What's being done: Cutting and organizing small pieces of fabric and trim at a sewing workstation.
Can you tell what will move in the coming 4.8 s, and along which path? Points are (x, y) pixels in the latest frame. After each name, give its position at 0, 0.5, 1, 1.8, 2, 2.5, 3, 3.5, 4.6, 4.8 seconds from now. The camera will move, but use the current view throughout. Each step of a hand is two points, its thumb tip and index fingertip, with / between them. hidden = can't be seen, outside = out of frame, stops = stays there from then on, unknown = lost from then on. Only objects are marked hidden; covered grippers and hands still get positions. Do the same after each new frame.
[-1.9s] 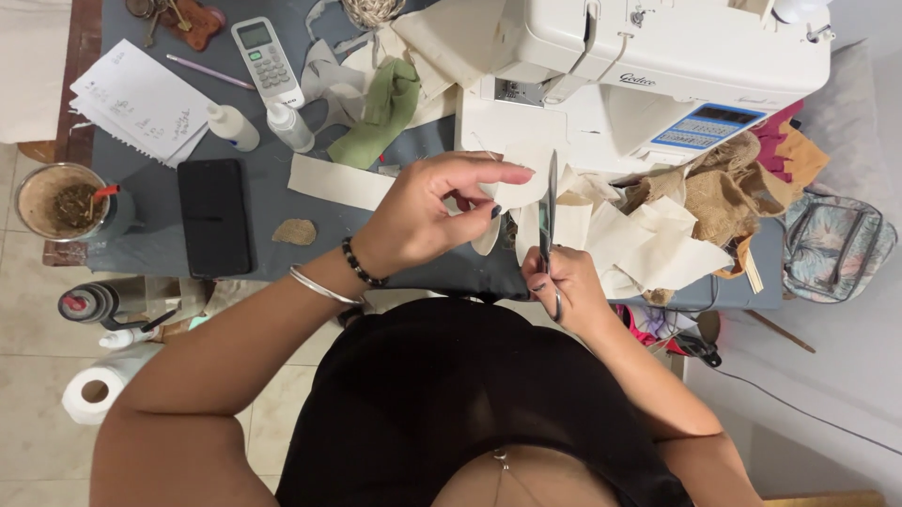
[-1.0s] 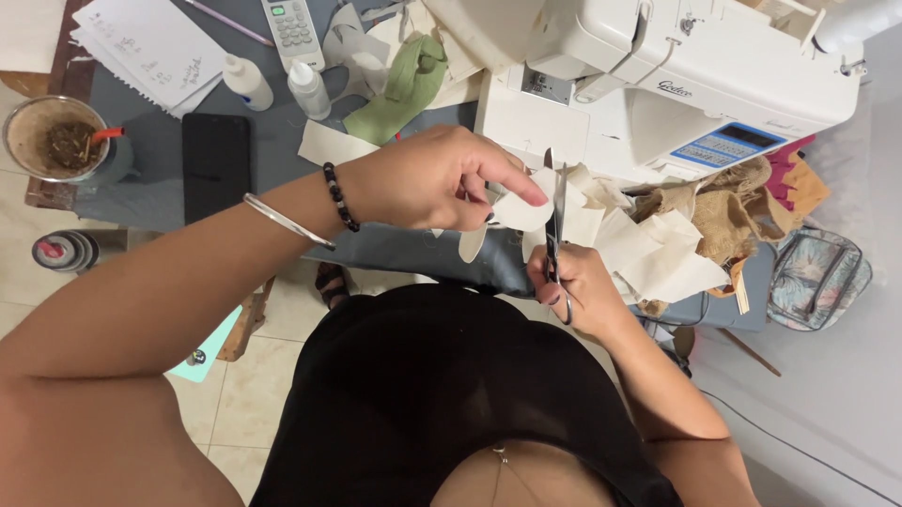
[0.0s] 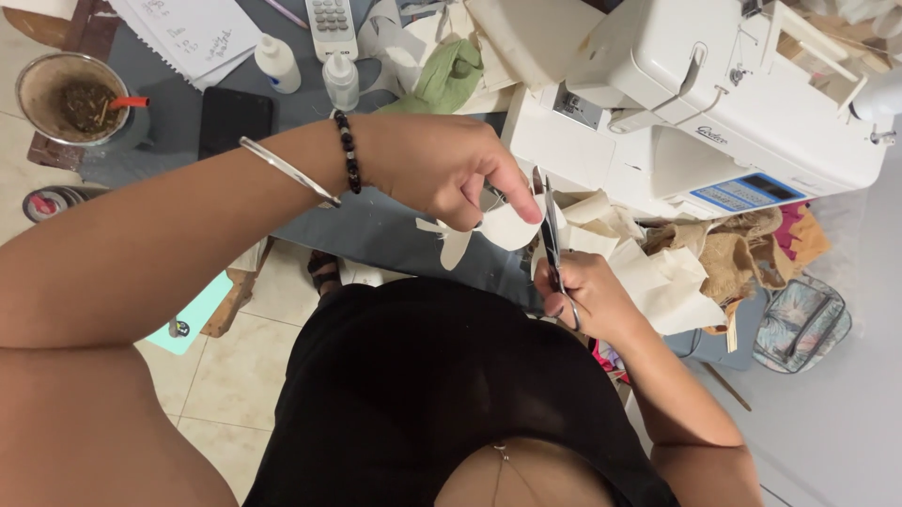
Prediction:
metal scissors: (551, 242) (544, 228) (488, 225) (434, 182) stops
scalloped cream fabric strip: (505, 225) (497, 223) (499, 186) (451, 155) (373, 152) (398, 258) (409, 240) (434, 248) (440, 250) (422, 253)
left hand: (456, 207)/(529, 215) (442, 200)/(518, 204) (464, 168)/(530, 174) (483, 144)/(523, 129) (369, 104)/(324, 141) (322, 223)/(303, 195) (339, 227)/(322, 196) (322, 235)/(326, 223) (331, 212)/(327, 186) (327, 217)/(325, 190)
right hand: (542, 310)/(548, 301) (540, 287)/(548, 290) (469, 225)/(499, 222) (373, 289)/(380, 205) (437, 304)/(383, 250) (478, 284)/(475, 243) (493, 251)/(496, 228) (518, 254)/(513, 232) (372, 215)/(371, 209) (421, 202)/(422, 197)

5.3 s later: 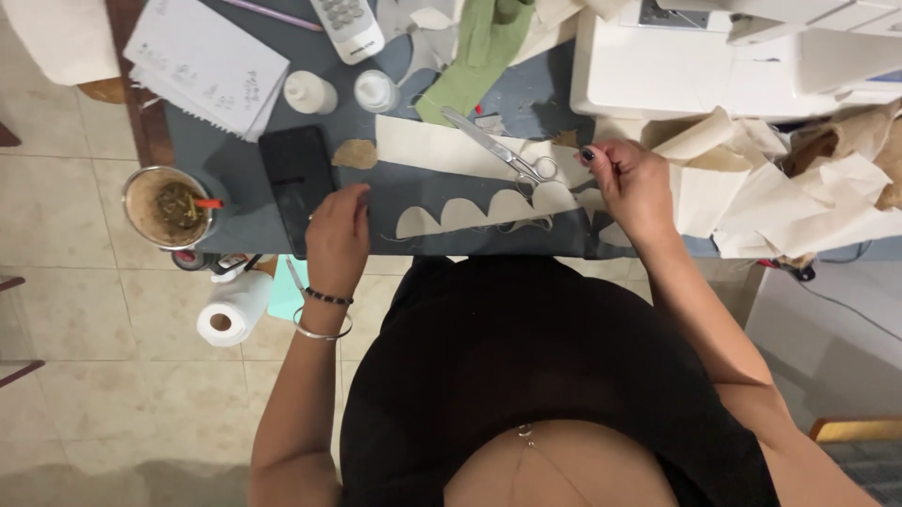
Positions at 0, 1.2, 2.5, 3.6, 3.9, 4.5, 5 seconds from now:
green fabric strip: (479, 59) (498, 58) (557, 163) outside outside outside outside
pale blue fabric scrap: hidden hidden hidden hidden hidden (826, 153) outside
left hand: (360, 210)/(368, 187) (492, 113)/(465, 86) (503, 170)/(502, 114) (815, 204)/(845, 143) (785, 213)/(819, 199) (782, 213)/(804, 207) (757, 211)/(802, 212)
right hand: (581, 149)/(583, 159) (524, 77)/(545, 77) (544, 246)/(544, 236) (868, 207)/(879, 128) (856, 214)/(852, 185) (875, 130)/(864, 112) outside

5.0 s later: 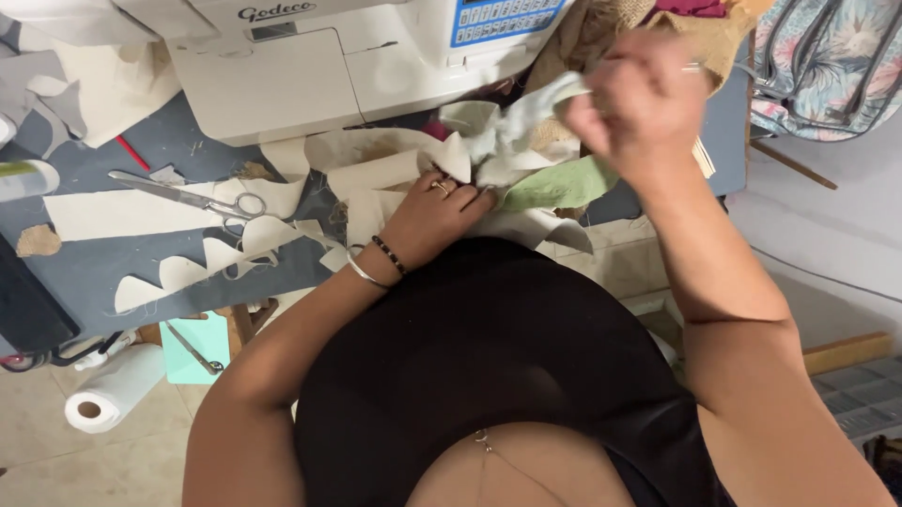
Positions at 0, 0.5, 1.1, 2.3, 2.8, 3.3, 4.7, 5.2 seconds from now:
green fabric strip: (561, 184) (561, 184) (561, 184) (498, 202) (525, 156) (545, 173) (530, 182) (477, 192)
pale blue fabric scrap: (524, 120) (599, 73) (569, 75) (649, 114) stops
magenta fabric piece: (691, 7) (691, 7) (691, 7) (691, 7) (691, 7) (691, 7) outside outside
orange fabric piece: (726, 28) (726, 28) (726, 28) (726, 28) (726, 28) (726, 28) (726, 28) (726, 6)
left hand: (462, 196)/(496, 188) (466, 172)/(476, 184) (440, 202)/(439, 215) (375, 177)/(374, 163) (309, 175)/(306, 171) (361, 199)/(355, 184) (395, 198)/(389, 156) (397, 199)/(390, 153)
right hand: (599, 73)/(601, 85) (726, 34)/(727, 34) (540, 133)/(518, 109) (547, 227)/(552, 212) (724, 138)/(730, 132) (712, 114)/(714, 116) (696, 11)/outside (736, 21)/(774, 24)

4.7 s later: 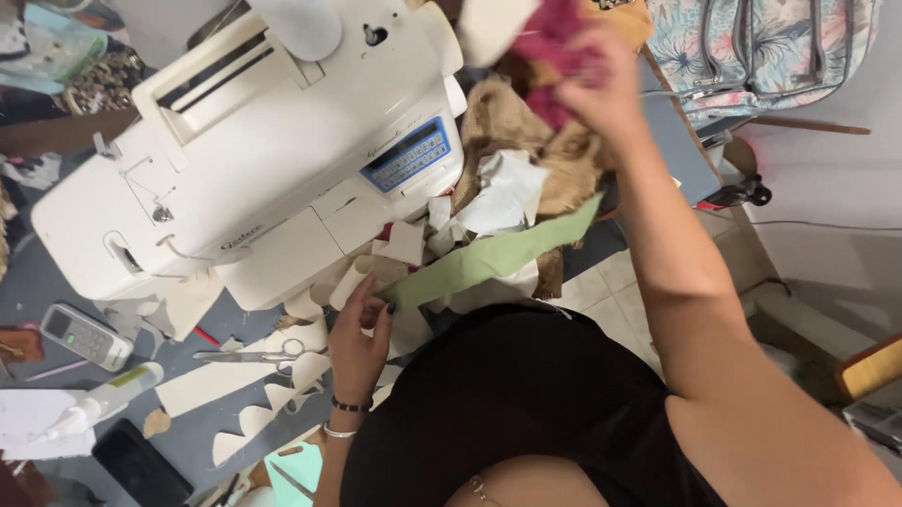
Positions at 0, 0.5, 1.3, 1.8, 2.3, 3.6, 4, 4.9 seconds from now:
scalloped cream fabric strip: (278, 400) (278, 400) (278, 400) (278, 400) (278, 400) (279, 405) (280, 397) (279, 381)
green fabric strip: (493, 256) (457, 277) (475, 257) stops
magenta fabric piece: (557, 49) (623, 36) (529, 74) stops
orange fabric piece: (620, 28) (576, 72) (525, 86) stops
left hand: (385, 309)/(372, 277) (389, 307)/(374, 274) (306, 385)/(315, 362) (203, 487)/(204, 481) outside (202, 454)/(185, 447) (217, 445)/(208, 443) outside/(139, 495)
right hand: (566, 83)/(571, 54) (602, 76)/(632, 67) (570, 79)/(564, 72) (357, 321)/(353, 315) (254, 412)/(263, 406) (269, 410)/(266, 408) (254, 413)/(248, 411) (82, 305)/(73, 308)

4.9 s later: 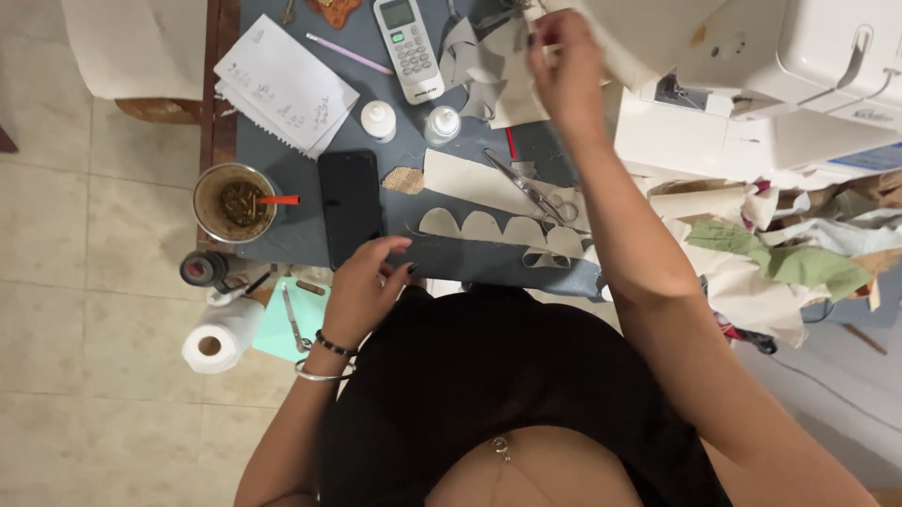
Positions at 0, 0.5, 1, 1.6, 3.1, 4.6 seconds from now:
thin grey fabric ribbon: (486, 20) (486, 20) (486, 20) outside (618, 214) (610, 266)
grey fabric scrap: (472, 63) (497, 55) (469, 93) stops
left hand: (408, 267)/(411, 243) (404, 275)/(407, 251) (410, 273)/(414, 249) (420, 255)/(428, 229) (482, 263)/(487, 248) (589, 264)/(600, 258)
right hand: (537, 44)/(536, 39) (534, 32)/(540, 24) (490, 56)/(493, 21) outside (768, 171)/(786, 162) (651, 274)/(640, 271)

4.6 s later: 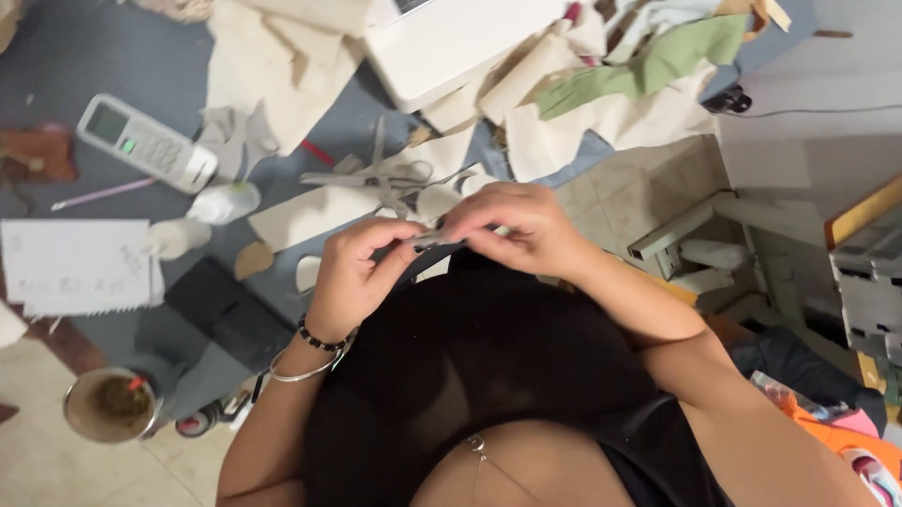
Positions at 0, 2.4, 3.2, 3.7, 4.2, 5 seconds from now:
left hand: (425, 242)/(431, 229) outside outside (788, 96)/(801, 85) outside (774, 10)/(760, 30)
right hand: (457, 236)/(448, 239) outside outside unknown

